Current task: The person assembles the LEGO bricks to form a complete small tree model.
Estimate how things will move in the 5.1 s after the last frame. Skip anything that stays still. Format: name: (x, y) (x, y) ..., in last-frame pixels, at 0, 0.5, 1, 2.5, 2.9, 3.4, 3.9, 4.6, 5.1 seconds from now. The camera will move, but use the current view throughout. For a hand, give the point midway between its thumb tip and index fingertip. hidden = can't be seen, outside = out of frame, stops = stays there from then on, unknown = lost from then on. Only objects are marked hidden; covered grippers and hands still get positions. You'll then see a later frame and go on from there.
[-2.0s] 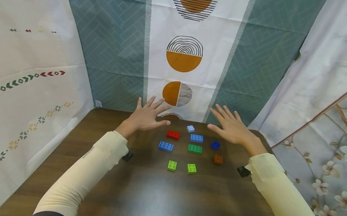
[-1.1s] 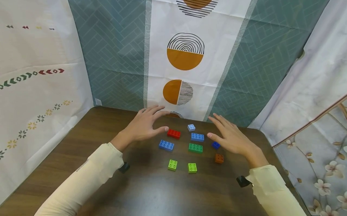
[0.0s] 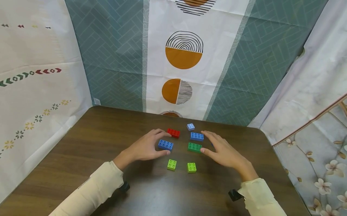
lime green square LEGO brick: (191, 167) (191, 167) (191, 167) (191, 165) (188, 162) (183, 160) (178, 159) (174, 159) (174, 159)
left hand: (168, 145) (169, 153) (170, 159) (169, 164) (169, 164) (169, 163) (170, 162) (170, 163) (171, 160)
right hand: (200, 141) (197, 147) (194, 154) (191, 167) (187, 163) (184, 161) (178, 161) (174, 161) (174, 161)

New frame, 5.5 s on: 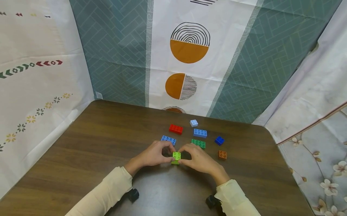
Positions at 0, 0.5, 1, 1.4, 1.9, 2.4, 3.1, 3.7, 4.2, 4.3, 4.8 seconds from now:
orange-brown square LEGO brick: (222, 155) (222, 155) (222, 155) (222, 155) hidden hidden (222, 155) (223, 154) (220, 153) (219, 152) (209, 151)
right hand: (176, 159) (177, 159) (177, 159) (180, 155) (198, 150) (209, 149) (221, 153) (222, 155) (220, 153) (219, 152) (208, 151)

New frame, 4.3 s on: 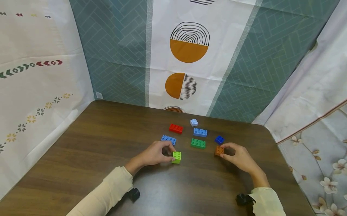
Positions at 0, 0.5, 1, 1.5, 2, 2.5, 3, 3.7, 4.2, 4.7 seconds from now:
orange-brown square LEGO brick: (220, 151) (209, 150) (195, 150) (182, 151) (178, 153) stops
right hand: (219, 151) (208, 151) (194, 151) (182, 152) (177, 154) stops

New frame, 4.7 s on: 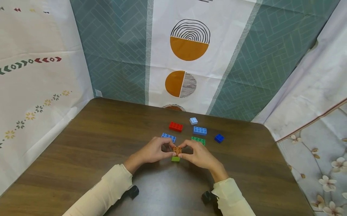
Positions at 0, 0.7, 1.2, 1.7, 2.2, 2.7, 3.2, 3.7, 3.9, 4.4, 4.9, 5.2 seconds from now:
blue rectangular LEGO brick: (169, 137) (169, 137) (169, 137) (168, 139) (168, 139) (168, 137) (170, 138) (173, 142) stops
left hand: (174, 153) (173, 149) (170, 140) (168, 139) (168, 139) (167, 138) (169, 139) (172, 143) stops

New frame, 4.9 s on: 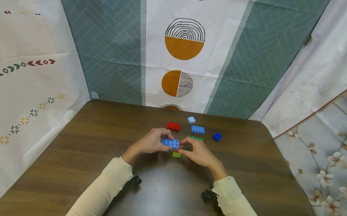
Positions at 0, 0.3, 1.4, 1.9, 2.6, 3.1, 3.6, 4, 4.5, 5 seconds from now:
dark green rectangular LEGO brick: (197, 139) (197, 139) (197, 139) (197, 139) (196, 140) (194, 140) (189, 143) (187, 144) stops
right hand: (178, 149) (178, 149) (180, 146) (193, 138) (191, 141) (189, 141) (184, 144) (181, 146) stops

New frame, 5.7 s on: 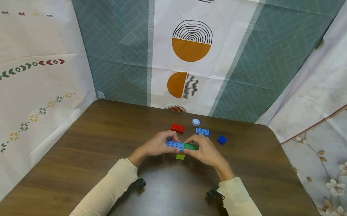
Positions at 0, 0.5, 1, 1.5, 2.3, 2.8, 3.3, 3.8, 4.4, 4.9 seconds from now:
blue rectangular LEGO brick: (203, 131) (203, 131) (203, 131) (202, 132) (201, 133) (198, 133) (189, 138) (182, 142) (179, 144) (179, 144)
right hand: (183, 148) (184, 146) (199, 133) (202, 130) (200, 133) (197, 133) (188, 139) (181, 143) (178, 144) (178, 144)

